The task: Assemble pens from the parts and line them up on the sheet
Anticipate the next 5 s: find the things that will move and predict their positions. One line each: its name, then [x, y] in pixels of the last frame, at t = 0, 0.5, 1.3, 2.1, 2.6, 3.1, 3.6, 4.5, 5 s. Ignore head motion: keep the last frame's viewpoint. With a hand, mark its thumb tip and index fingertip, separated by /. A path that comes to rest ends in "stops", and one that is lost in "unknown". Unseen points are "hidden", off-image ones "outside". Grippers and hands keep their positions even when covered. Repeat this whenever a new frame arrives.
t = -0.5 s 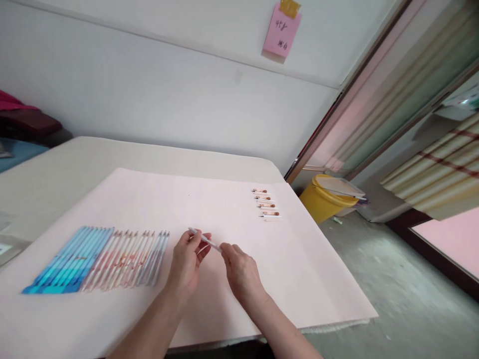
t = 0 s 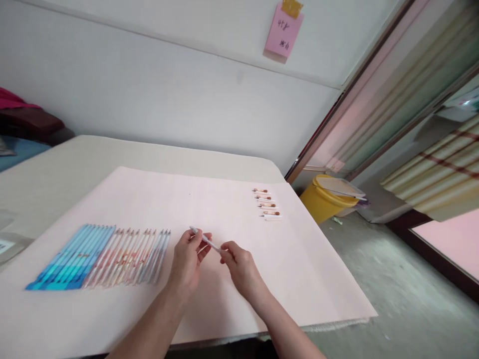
pale blue pen front section with refill: [203, 236] [203, 237] [202, 237] [202, 233] [201, 236] [202, 235] [204, 237] [196, 234] [183, 241]
pale blue-white pen barrel: [218, 249] [219, 249] [214, 252] [212, 252] [212, 253] [216, 265] [213, 271] [208, 264] [186, 269]
left hand: [203, 230]/[202, 233] [204, 231]/[203, 233] [201, 228]/[199, 227] [202, 228]/[197, 222] [200, 227]/[194, 221] [201, 227]/[195, 219] [203, 229]/[196, 218] [196, 225]/[188, 218] [206, 238]/[203, 222]
right hand: [224, 252]/[219, 256] [223, 253]/[220, 249] [219, 256]/[217, 264] [217, 254]/[210, 263] [216, 255]/[210, 263] [216, 253]/[207, 263] [210, 263]/[209, 271] [211, 277]/[206, 263] [200, 273]/[200, 270]

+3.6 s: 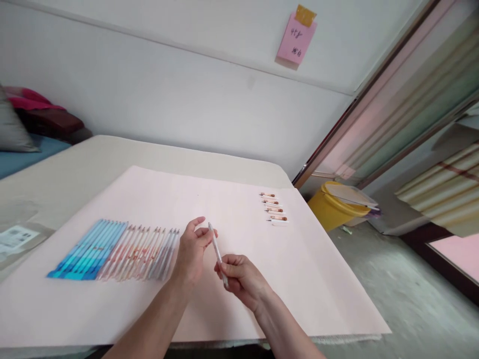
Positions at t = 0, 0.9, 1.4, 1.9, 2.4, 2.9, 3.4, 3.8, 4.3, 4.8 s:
pale blue pen front section with refill: [213, 237] [206, 235] [192, 240] [182, 245] [178, 243] stops
pale blue-white pen barrel: [222, 271] [218, 265] [195, 268] [179, 271] [172, 271] stops
cream pen front section: hidden hidden hidden hidden hidden hidden hidden hidden [281, 222] [283, 235]
left hand: [214, 229]/[206, 219] [206, 225]/[198, 218] [216, 239]/[214, 222] [241, 275]/[248, 276] [247, 287]/[247, 285] [247, 285]/[248, 284] [232, 270]/[244, 267] [234, 264]/[248, 258] [239, 264]/[251, 260] [246, 264]/[251, 262]
right hand: [220, 263]/[218, 271] [221, 277]/[216, 263] [209, 273]/[209, 270] [178, 269]/[179, 263] [176, 269]/[175, 258] [176, 273]/[171, 259] unknown

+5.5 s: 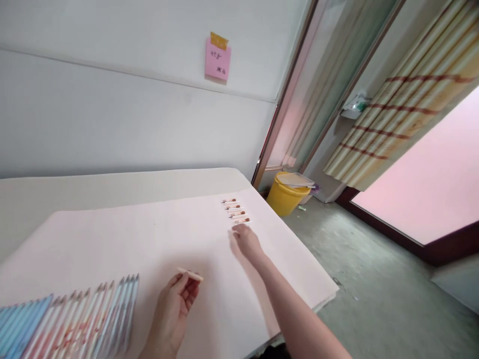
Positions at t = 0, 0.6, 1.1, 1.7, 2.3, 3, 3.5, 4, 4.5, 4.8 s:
cream pen front section: [190, 274] [186, 269] [184, 274] [183, 270] [182, 271] [177, 271] [175, 269] [182, 270] [183, 277] [182, 276]
cream pen barrel with brown end: [242, 220] [234, 234] [211, 260] [208, 262] stops
thin pen refill: hidden [230, 238] [216, 267] [218, 264] [218, 264] [215, 268] [203, 275] [197, 277] [196, 286] [196, 285]
left hand: [191, 275]/[192, 274] [188, 269]/[190, 270] [185, 273]/[186, 274] [182, 269]/[185, 270] [182, 270]/[183, 270] [177, 272]/[176, 271] [174, 270]/[174, 269] [184, 267]/[183, 270] [185, 270]/[183, 275] [184, 271]/[182, 274]
right hand: [236, 236]/[230, 232] [238, 236]/[233, 236] [225, 252]/[225, 256] [236, 227]/[233, 226] [233, 232]/[228, 231] [232, 268]/[227, 272] [224, 272]/[220, 278] [211, 277]/[210, 284] [205, 286]/[203, 284] [205, 286]/[202, 284]

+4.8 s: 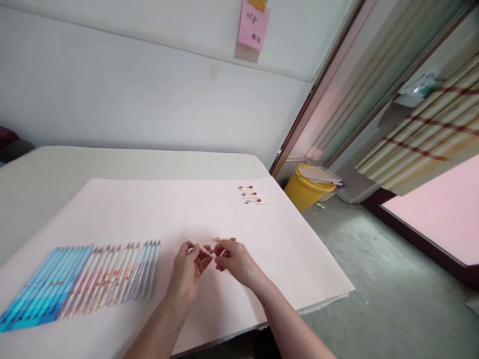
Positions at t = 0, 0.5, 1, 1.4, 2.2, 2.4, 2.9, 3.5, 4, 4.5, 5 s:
cream pen front section: [199, 247] [196, 242] [194, 244] [194, 243] [198, 245] [198, 247] [193, 250] [191, 260] [188, 253] stops
cream pen barrel with brown end: [224, 239] [224, 239] [224, 239] [224, 239] [224, 239] [224, 239] hidden hidden [222, 239] [209, 245] [207, 246]
thin pen refill: [213, 257] [208, 252] [208, 250] [208, 248] [212, 253] [212, 255] [202, 264] [197, 283] [193, 280] stops
left hand: [202, 243]/[200, 246] [201, 241]/[202, 246] [194, 243]/[191, 244] [193, 243]/[191, 243] [198, 245]/[195, 246] [198, 245]/[196, 246] [193, 244]/[192, 244] [205, 246]/[201, 252] [202, 244]/[199, 249] [203, 243]/[199, 249] [193, 236]/[194, 246]
right hand: [220, 260]/[217, 257] [216, 255]/[215, 253] [246, 228]/[242, 231] [247, 226]/[242, 225] [245, 223]/[239, 223] [231, 230]/[228, 231] [213, 243]/[210, 242] [208, 246]/[205, 243] [230, 242]/[227, 238] [215, 245]/[212, 246] [214, 247]/[210, 249]

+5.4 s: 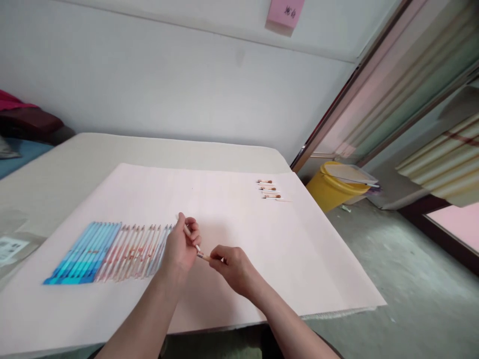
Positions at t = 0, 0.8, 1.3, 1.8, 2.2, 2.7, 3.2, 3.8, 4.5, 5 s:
cream pen front section: [186, 229] [195, 231] [199, 230] [199, 229] [200, 229] [203, 226] [203, 226] [204, 223] stops
cream pen barrel with brown end: [209, 259] [210, 251] [213, 250] [212, 248] [214, 246] [217, 243] [216, 240] stops
left hand: [183, 212]/[192, 221] [193, 216]/[200, 223] [199, 217]/[203, 230] [200, 218]/[204, 230] [202, 218]/[207, 228] [208, 219]/[214, 226] [210, 222]/[207, 226] [208, 222]/[206, 218] stops
right hand: [214, 262]/[213, 266] [215, 257]/[214, 263] [216, 253]/[214, 259] [216, 253]/[217, 257] [218, 248]/[219, 256] [217, 245]/[210, 249] [219, 241]/[213, 250] [219, 240]/[214, 250] [223, 238]/[216, 248] [223, 237]/[216, 248]

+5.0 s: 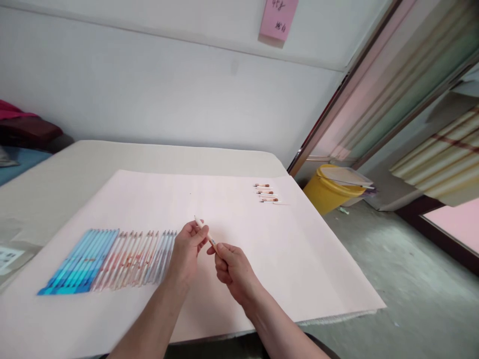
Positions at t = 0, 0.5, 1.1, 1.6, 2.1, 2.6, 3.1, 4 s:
cream pen front section: [201, 225] [202, 226] [203, 226] [211, 229] stops
cream pen barrel with brown end: [213, 244] [215, 246] [217, 247] [222, 245] [220, 247] [219, 247] [222, 255] [224, 256]
left hand: [207, 227]/[204, 222] [206, 227]/[202, 222] [205, 226]/[203, 221] [216, 232]/[215, 227] [212, 229]/[209, 224] stops
right hand: [219, 242]/[213, 253] [220, 242]/[213, 252] [222, 241]/[214, 251] [224, 241]/[221, 251] [222, 242]/[217, 252] [221, 242]/[217, 253] [222, 241]/[218, 253] [228, 237]/[217, 249]

